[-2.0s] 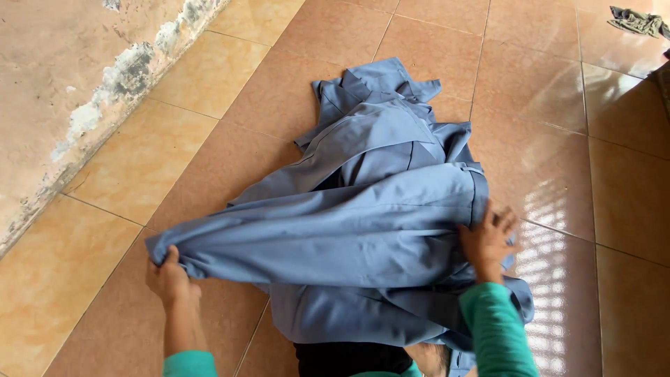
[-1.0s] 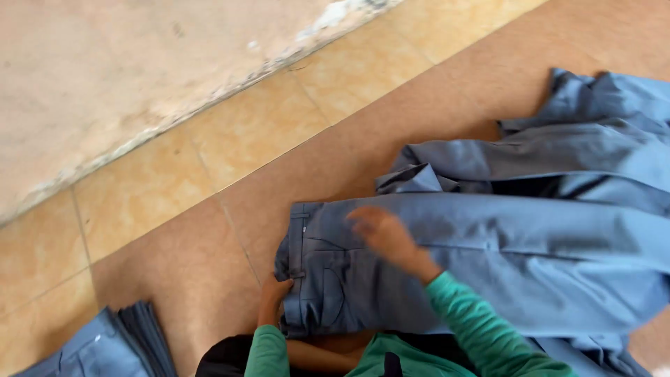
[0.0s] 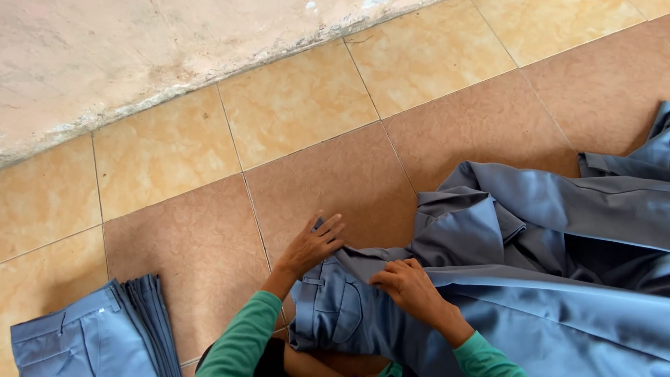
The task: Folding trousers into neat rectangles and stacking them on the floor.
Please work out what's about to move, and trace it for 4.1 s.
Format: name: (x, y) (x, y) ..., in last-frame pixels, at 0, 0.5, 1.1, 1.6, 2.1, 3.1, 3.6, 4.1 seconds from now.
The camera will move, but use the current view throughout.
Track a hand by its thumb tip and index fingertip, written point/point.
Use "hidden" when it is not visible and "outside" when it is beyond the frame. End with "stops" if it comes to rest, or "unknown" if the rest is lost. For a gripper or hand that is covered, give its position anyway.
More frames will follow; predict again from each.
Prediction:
blue-grey trousers: (492, 314) (475, 320) (458, 331) (390, 312) (362, 326) (264, 253) (264, 247) (265, 260)
left hand: (333, 248)/(339, 239) (322, 350)/(332, 327) (264, 293)/(244, 259) (201, 299)/(199, 287) (153, 285)/(149, 277) (123, 301)/(98, 291) (323, 303)/(317, 280) (299, 284)/(303, 274)
right hand: (379, 284)/(374, 282) (345, 275)/(346, 260) (290, 250)/(286, 250) (372, 251)/(363, 241) (443, 301)/(433, 298) (342, 317)/(323, 309) (443, 224)/(453, 215) (490, 214)/(492, 186)

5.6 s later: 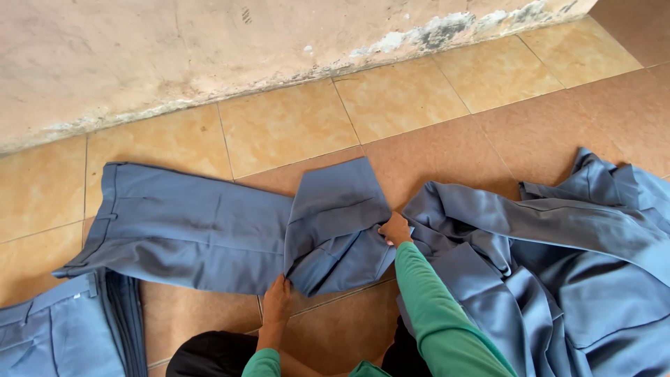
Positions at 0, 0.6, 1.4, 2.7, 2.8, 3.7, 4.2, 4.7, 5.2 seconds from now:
blue-grey trousers: (251, 239) (280, 233) (278, 239) (302, 240) (303, 240) (273, 254) (270, 245) (322, 258) (303, 257)
left hand: (287, 283)/(285, 276) (312, 282)/(308, 273) (304, 287)/(299, 277) (320, 294)/(324, 279) (341, 304)/(345, 271) (340, 294)/(346, 305) (288, 281)/(255, 276) (342, 325)/(329, 289) (329, 320)/(332, 331)
right hand: (381, 231)/(386, 221) (486, 242)/(481, 242) (375, 171)/(379, 165) (492, 256)/(496, 252) (495, 253)/(498, 250) (375, 232)/(380, 216) (381, 276)/(392, 268) (399, 261)/(403, 235) (304, 292)/(307, 267)

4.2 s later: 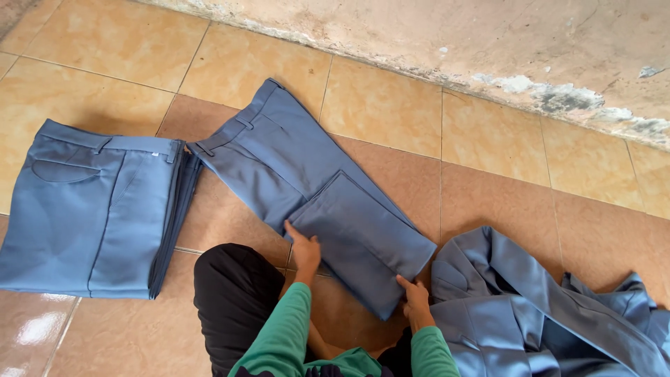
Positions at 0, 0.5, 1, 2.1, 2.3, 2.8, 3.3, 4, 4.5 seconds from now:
blue-grey trousers: (314, 199) (363, 235) (334, 225) (343, 222) (349, 230) (345, 234) (354, 236) (362, 246) (303, 248)
left hand: (314, 239)/(288, 220) (340, 301)/(345, 264) (333, 291)/(328, 302) (318, 216)/(302, 204) (373, 177)/(354, 161) (304, 231)/(282, 219) (303, 237)/(295, 225) (316, 257)/(303, 242) (219, 215)/(216, 217)
right hand: (400, 277)/(409, 275) (456, 274)/(463, 253) (336, 256)/(344, 236) (360, 305)/(361, 269) (396, 306)/(399, 266) (395, 257)/(408, 255) (417, 228)/(418, 229) (403, 271)/(403, 272) (351, 230)/(351, 225)

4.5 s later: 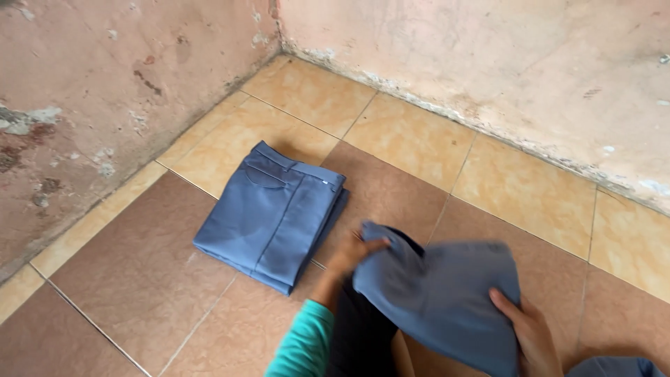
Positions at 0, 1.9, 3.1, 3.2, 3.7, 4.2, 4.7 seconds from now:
blue-grey trousers: (445, 298) hidden hidden hidden hidden hidden (436, 205)
left hand: (385, 245)/(378, 246) (450, 342)/(450, 315) outside/(560, 369) outside outside outside (507, 258)/(507, 233)
right hand: (497, 298)/(493, 295) outside unknown

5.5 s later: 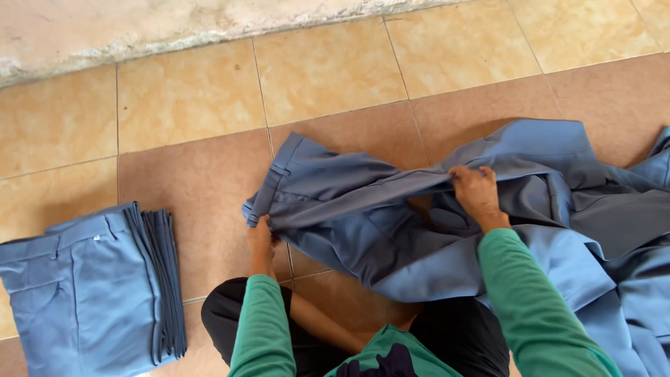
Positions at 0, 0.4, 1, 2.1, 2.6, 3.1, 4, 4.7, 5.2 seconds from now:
blue-grey trousers: (403, 215) (396, 217) (270, 164) (282, 150) (340, 167) (353, 193) (271, 168) (279, 173) (300, 181)
left hand: (266, 212)/(262, 223) (235, 199)/(232, 210) (94, 169)/(73, 168) (204, 181)/(209, 168) (219, 202)/(218, 179) (194, 190)/(178, 193) (341, 231)/(342, 226) (342, 239)/(344, 222) (352, 243)/(349, 215)
right hand: (456, 179)/(453, 177) (438, 250)/(431, 244) (375, 221)/(362, 215) (485, 109)/(479, 91) unknown

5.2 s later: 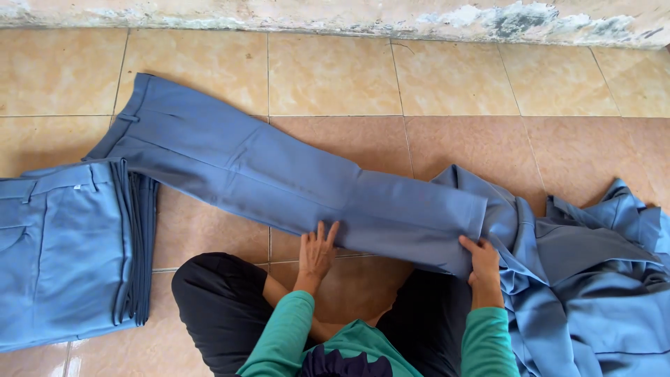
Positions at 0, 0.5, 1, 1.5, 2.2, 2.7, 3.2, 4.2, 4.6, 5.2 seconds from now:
blue-grey trousers: (293, 183) (299, 195) (277, 194) (273, 189) (323, 221) (330, 211) (307, 230) (335, 212) (334, 222) (329, 231)
left hand: (333, 250)/(334, 223) (376, 279)/(369, 259) (311, 240)/(312, 241) (272, 242)/(265, 218) (350, 284)/(352, 291) (274, 224)/(251, 212) (294, 222)/(293, 209) (282, 233)/(277, 229) (288, 236)/(269, 231) (290, 243)/(282, 235)
right hand: (459, 239)/(470, 236) (435, 198)/(443, 177) (385, 238)/(396, 231) (374, 248)/(381, 240) (298, 203)/(318, 169) (325, 284)/(329, 248) (350, 287)/(350, 257) (375, 265)/(382, 251) (384, 258)/(393, 249) (354, 239)/(359, 225)

